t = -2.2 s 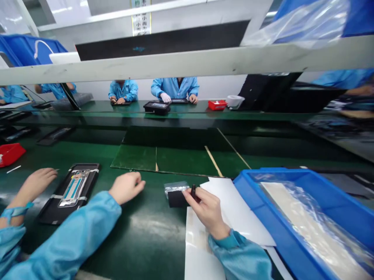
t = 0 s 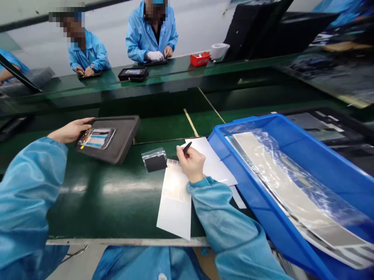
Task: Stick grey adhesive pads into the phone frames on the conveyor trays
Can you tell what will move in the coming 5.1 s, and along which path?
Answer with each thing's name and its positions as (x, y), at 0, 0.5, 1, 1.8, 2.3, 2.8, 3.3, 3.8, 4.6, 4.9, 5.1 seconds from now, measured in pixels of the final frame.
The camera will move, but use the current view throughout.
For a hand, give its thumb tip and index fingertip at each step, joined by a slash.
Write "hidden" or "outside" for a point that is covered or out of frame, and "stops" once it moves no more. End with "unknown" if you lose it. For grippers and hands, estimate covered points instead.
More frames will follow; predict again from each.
black tweezers: (186, 149) (184, 153) (180, 155) (176, 160) (176, 160) (180, 155) (183, 153) (138, 167) (132, 166) stops
black tray with phone frame: (108, 138) (125, 193) (124, 194) (124, 194) (124, 194) (124, 194) (124, 194) (124, 191) (122, 188) stops
left hand: (94, 125)/(96, 119) (133, 150)/(140, 144) (158, 157)/(158, 154) (158, 156)/(160, 157) (158, 157)/(159, 157) (159, 156)/(158, 154) (117, 208)/(118, 200) (125, 207)/(124, 201) (115, 179)/(120, 177) stops
right hand: (178, 147)/(180, 156) (176, 150)/(175, 148) (169, 155)/(171, 152) (165, 160)/(167, 157) (165, 160)/(167, 157) (168, 155)/(171, 152) (170, 151)/(174, 151) (126, 171)/(132, 170) (122, 171)/(126, 170) stops

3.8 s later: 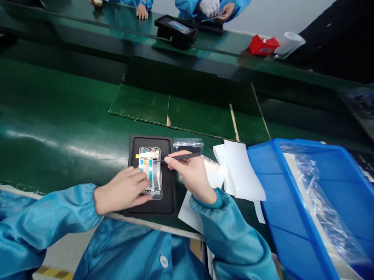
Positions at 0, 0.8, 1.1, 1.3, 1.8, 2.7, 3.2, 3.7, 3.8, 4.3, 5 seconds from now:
black tweezers: (180, 157) (168, 153) (167, 153) (168, 153) (167, 153) (167, 153) (167, 154) (171, 153) (187, 153) (244, 197) (233, 201)
left hand: (150, 193)/(147, 186) (142, 160)/(145, 158) (142, 161)/(145, 158) (142, 161)/(145, 158) (142, 161)/(145, 157) (142, 161)/(145, 158) (142, 161)/(145, 158) (140, 164)/(146, 158) (138, 165)/(147, 158) (190, 182)/(189, 182) (202, 194)/(210, 182)
right hand: (165, 157)/(168, 157) (153, 154)/(158, 154) (153, 154)/(157, 154) (153, 154)/(157, 154) (153, 154)/(157, 154) (153, 154)/(157, 154) (153, 154)/(157, 154) (157, 152)/(160, 152) (169, 149)/(173, 149) (228, 189)/(230, 187) (218, 194)/(219, 191)

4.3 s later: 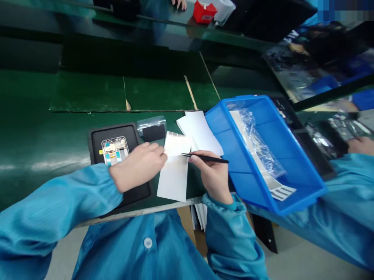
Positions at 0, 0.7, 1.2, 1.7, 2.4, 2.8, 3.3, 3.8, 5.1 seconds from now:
black tweezers: (205, 158) (198, 164) (199, 164) (199, 167) (155, 160) (135, 147) stops
small grey adhesive pad: hidden hidden hidden (174, 169) (127, 165) (111, 154) (113, 155) stops
left hand: (160, 161)/(159, 161) (174, 167)/(179, 154) (174, 167)/(178, 154) (167, 166)/(168, 165) (122, 159)/(125, 158) (105, 160)/(108, 157) (105, 159)/(108, 159) (105, 159)/(108, 159) (108, 162)/(113, 155)
right hand: (192, 156)/(194, 153) (187, 162)/(187, 160) (187, 163)/(188, 160) (181, 168)/(185, 164) (140, 163)/(143, 159) (120, 150)/(125, 149) (120, 152)/(124, 151) (120, 153)/(125, 151) (123, 151)/(126, 149)

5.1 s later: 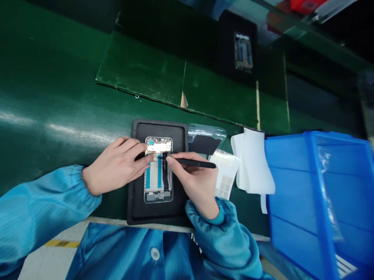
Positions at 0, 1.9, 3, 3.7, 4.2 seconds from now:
black tweezers: (189, 162) (278, 153) (258, 154) (266, 156) (264, 156)
black tray with phone frame: (159, 173) (35, 159) hidden hidden hidden
black tray with phone frame: (238, 49) (238, 49) (214, 32) (141, 141) (155, 173)
left hand: (145, 163)/(152, 155) (47, 62)/(43, 42) (198, 22)/(186, 24) (149, 73)/(146, 62) (206, 135)/(208, 120)
right hand: (168, 157)/(172, 156) (269, 144)/(255, 141) (255, 149)/(252, 145) stops

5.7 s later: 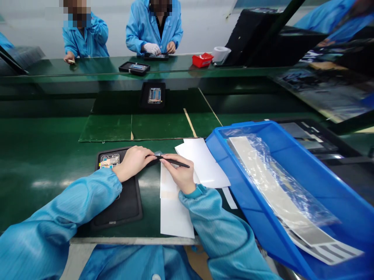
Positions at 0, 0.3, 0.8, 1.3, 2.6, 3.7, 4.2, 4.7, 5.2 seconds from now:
black tweezers: (173, 161) (177, 158) (183, 154) (156, 162) (128, 162) (127, 162) (135, 157) (198, 188) (190, 198)
black tray with phone frame: (117, 187) (117, 187) (120, 186) (125, 191) stops
left hand: (155, 157)/(153, 157) (155, 157)/(152, 156) (119, 152)/(118, 147) (111, 162)/(115, 155) (110, 170)/(113, 172) (110, 171)/(112, 173) (112, 178)/(112, 177) (139, 189)/(139, 188) (165, 193)/(168, 188)
right hand: (162, 160)/(163, 158) (163, 156)/(166, 155) (167, 153)/(171, 152) (141, 168)/(146, 167) (116, 167)/(122, 167) (115, 168)/(121, 167) (123, 159)/(128, 159) (183, 185)/(187, 183) (177, 196)/(178, 193)

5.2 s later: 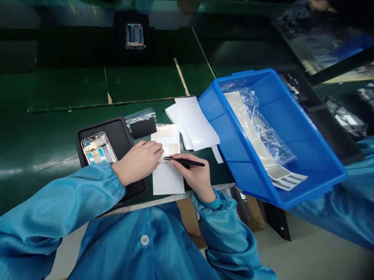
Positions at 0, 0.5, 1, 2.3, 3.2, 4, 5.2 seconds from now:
black tweezers: (185, 161) (185, 161) (184, 161) (159, 159) (120, 141) (116, 143) (117, 144)
small grey adhesive pad: hidden hidden (162, 160) (126, 164) (98, 153) stops
left hand: (158, 160)/(160, 154) (158, 161)/(163, 152) (158, 160)/(162, 152) (125, 160)/(125, 164) (91, 140)/(95, 139) (84, 145)/(90, 142) (86, 153)/(91, 149)
right hand: (172, 161)/(172, 157) (171, 161)/(172, 158) (172, 161)/(173, 158) (141, 162)/(145, 157) (105, 147)/(111, 145) (100, 149)/(107, 147) (102, 149)/(107, 147)

